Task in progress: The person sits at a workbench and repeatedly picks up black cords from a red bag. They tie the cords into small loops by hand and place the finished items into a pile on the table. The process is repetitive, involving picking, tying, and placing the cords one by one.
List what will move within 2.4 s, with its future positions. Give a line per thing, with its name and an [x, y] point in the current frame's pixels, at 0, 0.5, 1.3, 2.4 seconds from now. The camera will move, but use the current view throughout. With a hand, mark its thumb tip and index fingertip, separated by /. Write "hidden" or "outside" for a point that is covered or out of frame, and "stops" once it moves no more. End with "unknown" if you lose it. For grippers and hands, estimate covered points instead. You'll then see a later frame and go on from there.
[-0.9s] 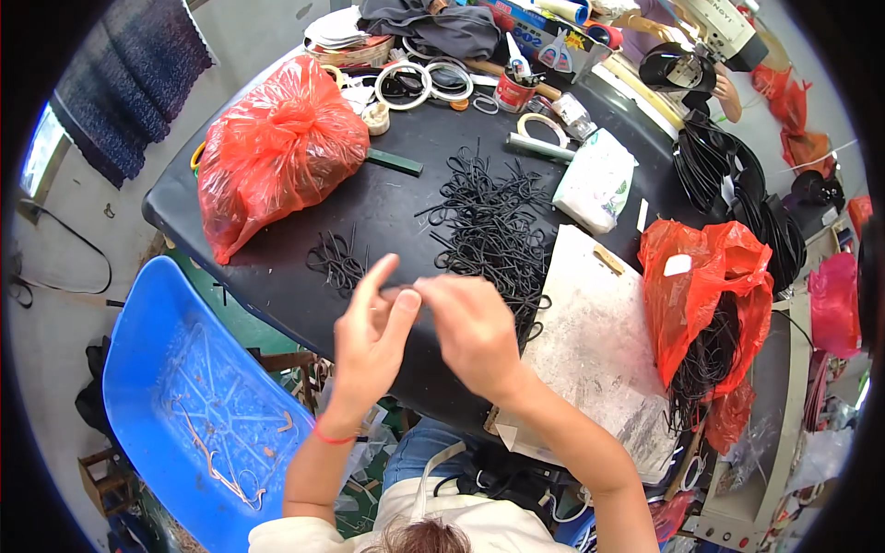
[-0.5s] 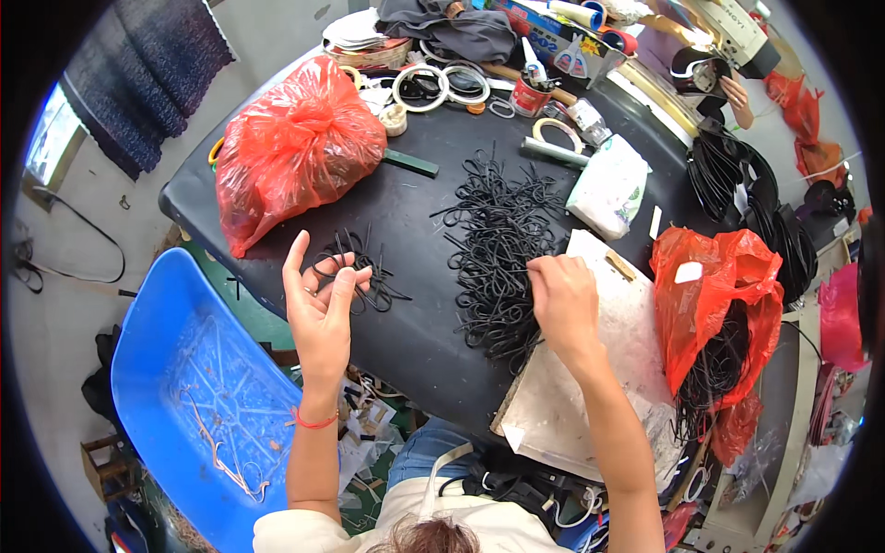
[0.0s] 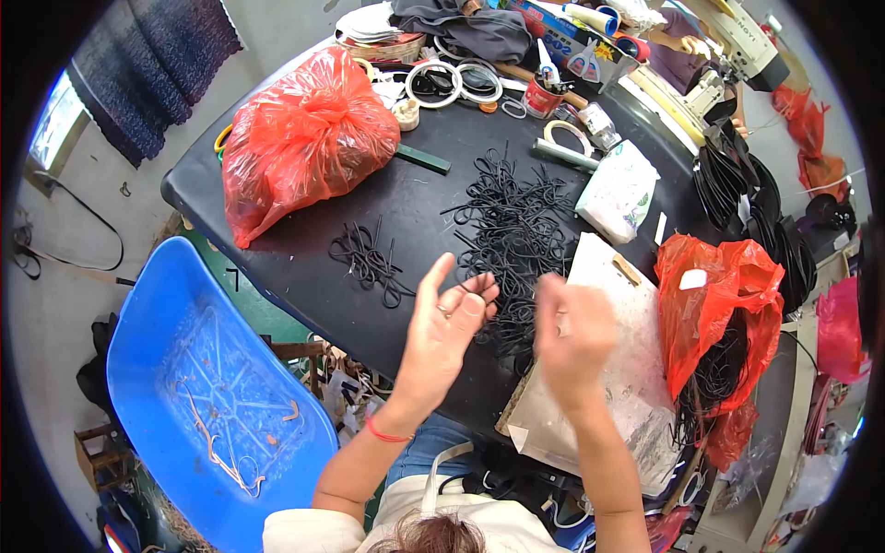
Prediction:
black tied cord loop: hidden [559, 249] [499, 279] [512, 284]
left hand: [463, 293]/[449, 257] [376, 238]/[351, 202] [485, 270]/[476, 242] [480, 329]/[480, 320]
right hand: [539, 295]/[545, 283] [548, 257]/[555, 252] [522, 289]/[525, 276] [520, 293]/[523, 277]

